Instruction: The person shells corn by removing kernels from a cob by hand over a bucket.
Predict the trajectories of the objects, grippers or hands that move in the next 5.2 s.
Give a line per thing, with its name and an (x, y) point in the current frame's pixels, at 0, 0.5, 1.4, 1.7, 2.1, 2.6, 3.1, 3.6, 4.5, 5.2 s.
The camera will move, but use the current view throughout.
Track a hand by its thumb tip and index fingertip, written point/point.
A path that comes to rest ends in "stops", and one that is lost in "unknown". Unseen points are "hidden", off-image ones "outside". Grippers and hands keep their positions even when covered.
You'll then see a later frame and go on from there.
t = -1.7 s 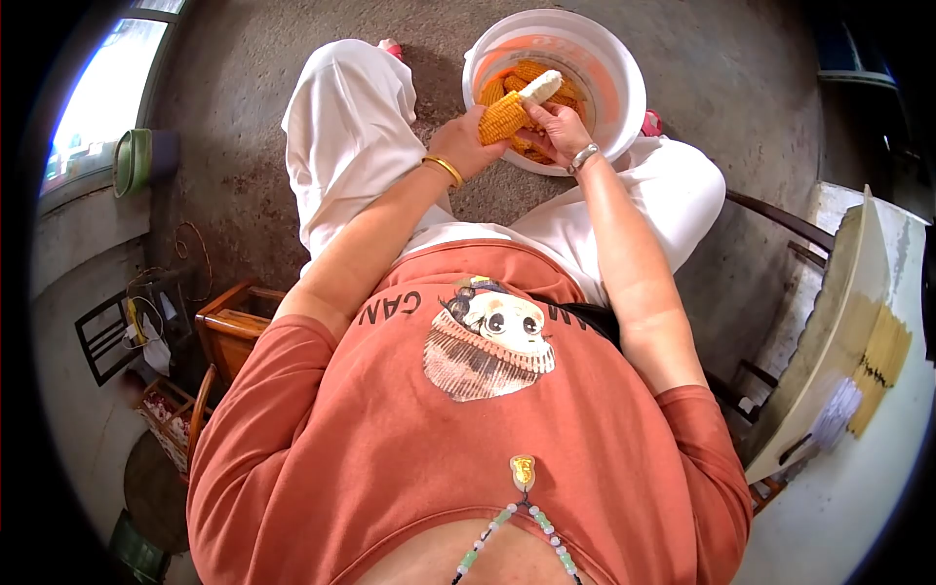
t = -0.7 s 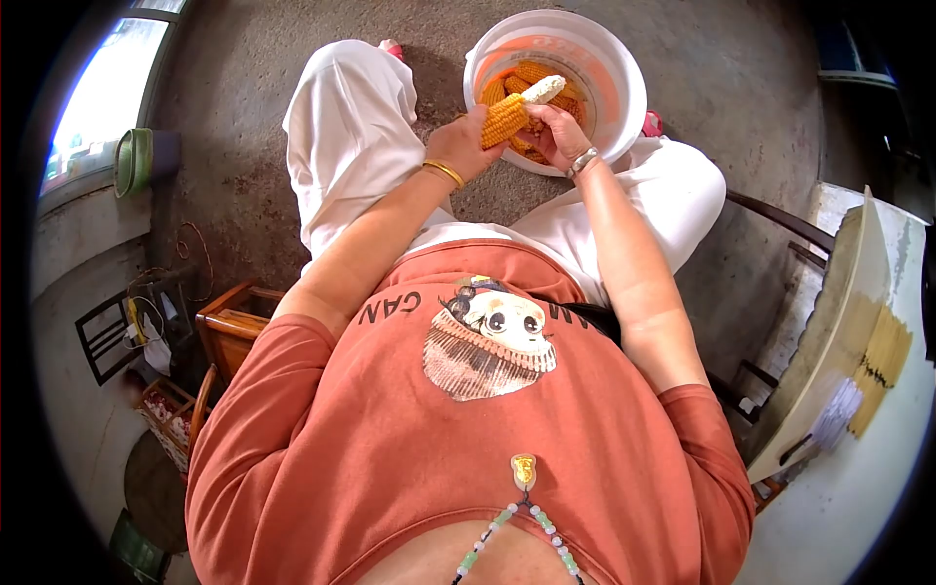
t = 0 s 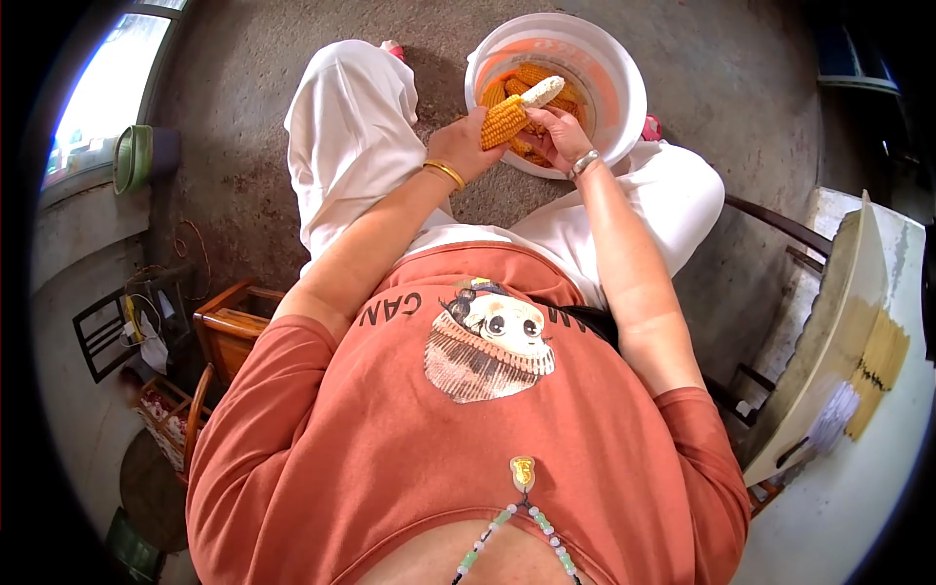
left hand: (508, 145)/(489, 115) (511, 142)/(490, 116) (511, 148)/(492, 122) (511, 147)/(494, 117) (511, 149)/(496, 118) (522, 146)/(510, 112) (516, 149)/(496, 122) stops

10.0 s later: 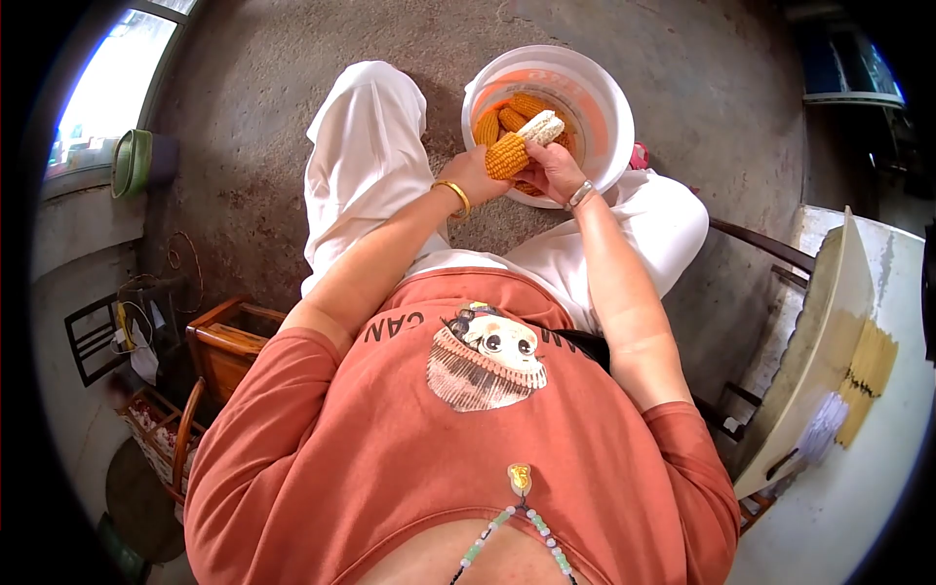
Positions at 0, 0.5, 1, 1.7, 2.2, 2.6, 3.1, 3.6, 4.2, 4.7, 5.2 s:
right hand: (529, 139)/(512, 140) (534, 138)/(535, 155) (532, 142)/(536, 157) (534, 142)/(532, 153) (541, 137)/(540, 144) (527, 136)/(524, 151) (528, 142)/(529, 151) (531, 149)/(534, 166) (541, 142)/(543, 151) (522, 139)/(521, 146) (528, 143)/(523, 144)

